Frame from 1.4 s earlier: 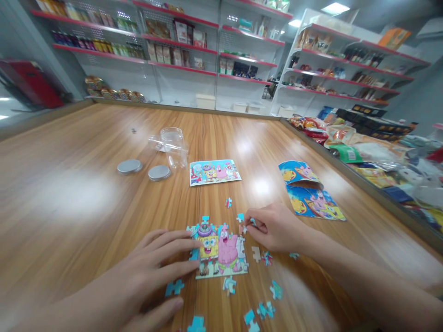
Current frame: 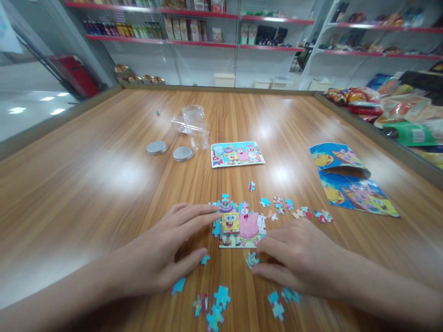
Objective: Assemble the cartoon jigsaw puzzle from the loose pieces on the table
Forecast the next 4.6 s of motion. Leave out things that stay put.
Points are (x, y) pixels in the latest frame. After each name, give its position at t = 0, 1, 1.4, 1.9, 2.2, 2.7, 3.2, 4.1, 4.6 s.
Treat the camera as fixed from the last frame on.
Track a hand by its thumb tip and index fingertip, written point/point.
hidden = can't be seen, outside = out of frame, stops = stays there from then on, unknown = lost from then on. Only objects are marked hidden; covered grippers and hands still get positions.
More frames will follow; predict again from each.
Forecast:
partly assembled cartoon puzzle: (239, 226) (248, 228) (247, 225) (247, 225) (247, 225) (247, 225) (237, 220) (241, 215) (241, 215)
turquoise and white edge puzzle piece: (253, 260) (238, 251) (231, 248) (226, 248) (226, 248) (225, 245) (217, 237) hidden hidden
left hand: (200, 248)/(224, 219) (202, 262)/(229, 232) (202, 264)/(230, 235) (202, 265)/(229, 241) (201, 265)/(229, 244) (200, 253)/(224, 245) (190, 227)/(215, 221) (202, 249)/(226, 234) (204, 234)/(227, 231)
right hand: (259, 264)/(272, 262) (261, 251)/(261, 260) (240, 251)/(242, 252) (245, 263)/(238, 256) (247, 261)/(241, 257) (259, 244)/(255, 246) (266, 240)/(264, 248) (303, 193)/(304, 201) (282, 207)/(278, 211)

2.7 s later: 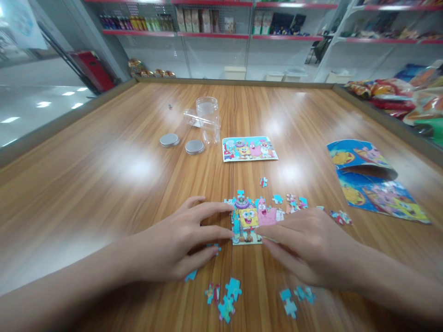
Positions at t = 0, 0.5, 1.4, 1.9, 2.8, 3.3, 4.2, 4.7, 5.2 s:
partly assembled cartoon puzzle: (257, 219) (249, 215) (253, 210) stops
turquoise and white edge puzzle piece: (236, 239) (228, 231) hidden hidden hidden hidden hidden hidden hidden
left hand: (211, 245)/(235, 239) (202, 219)/(226, 215) (213, 241)/(237, 228) (214, 226)/(238, 226) (213, 228)/(231, 225) stops
right hand: (272, 241)/(267, 243) (278, 237)/(275, 245) (320, 192)/(320, 200) (296, 205)/(290, 209) (295, 224)/(307, 237) (304, 215)/(299, 216) (298, 211)/(287, 212) (292, 218)/(286, 212) (293, 217)/(293, 217)

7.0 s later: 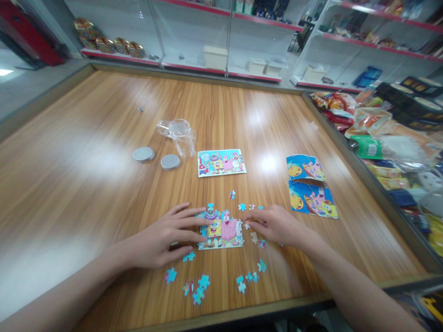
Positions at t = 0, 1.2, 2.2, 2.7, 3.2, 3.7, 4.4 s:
right hand: (252, 223)/(245, 222) (251, 223)/(249, 223) (252, 229)/(251, 225) (249, 232)/(249, 228) (249, 233)/(249, 228) (258, 233)/(245, 238) (261, 228)/(248, 231)

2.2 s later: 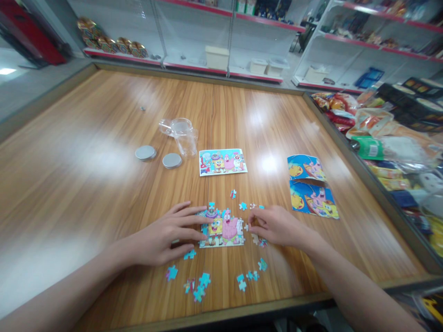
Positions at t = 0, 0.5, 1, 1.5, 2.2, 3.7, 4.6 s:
left hand: (189, 244)/(207, 241) (189, 244)/(207, 242) (189, 244)/(207, 242) (189, 245)/(207, 242) (191, 240)/(206, 237) (191, 235)/(205, 233) (188, 237)/(203, 234)
right hand: (252, 228)/(252, 225) (250, 232)/(250, 228) (249, 232)/(250, 227) (259, 232)/(245, 237) (262, 228)/(249, 230) (262, 217)/(257, 216) (274, 208)/(274, 209)

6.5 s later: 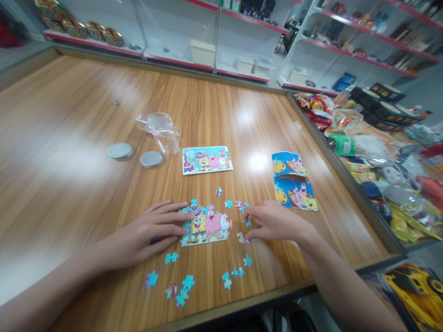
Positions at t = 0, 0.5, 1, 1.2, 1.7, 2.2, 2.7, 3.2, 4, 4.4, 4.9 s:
tan-backed puzzle piece: (241, 237) (241, 237) (241, 237) (241, 237) (236, 234) (231, 232) (255, 189) (286, 184) (277, 176) (268, 183) (249, 200)
left hand: (172, 238)/(187, 235) (173, 237)/(190, 233) (165, 210)/(175, 207) (164, 206)/(172, 206) (167, 209)/(175, 209) (164, 212)/(172, 210) stops
right hand: (248, 239)/(248, 224) (246, 239)/(246, 235) (250, 228)/(252, 231) (245, 234)/(244, 229) (238, 239)/(235, 229) (234, 236)/(232, 234) (260, 191)/(262, 194) (292, 174)/(290, 191) (279, 179)/(287, 190) (270, 184)/(282, 196) (250, 200)/(263, 209)

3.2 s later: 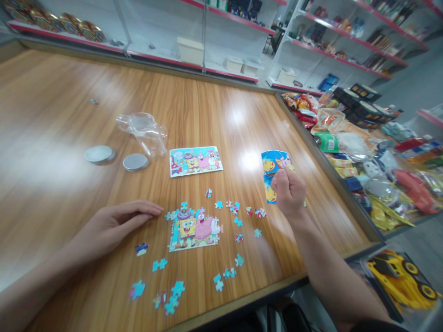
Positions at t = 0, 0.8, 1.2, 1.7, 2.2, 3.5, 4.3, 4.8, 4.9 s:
tan-backed puzzle piece: (274, 183) (266, 175) (257, 182) (240, 200) (233, 208) hidden hidden hidden hidden
red and blue puzzle piece: (239, 238) (239, 238) (239, 238) (239, 238) (239, 238) (221, 240) stops
left hand: (151, 217)/(159, 214) (151, 219)/(159, 214) (150, 218)/(158, 214) (150, 219)/(158, 214) (150, 218)/(159, 215) (157, 246)/(178, 238) stops
right hand: (280, 172)/(279, 189) (268, 177)/(276, 188) (259, 183)/(272, 194) (240, 200)/(254, 208) (235, 207)/(241, 218) (229, 242)/(225, 238) (226, 240)/(226, 247) (224, 237)/(217, 227) (223, 247)/(215, 227)

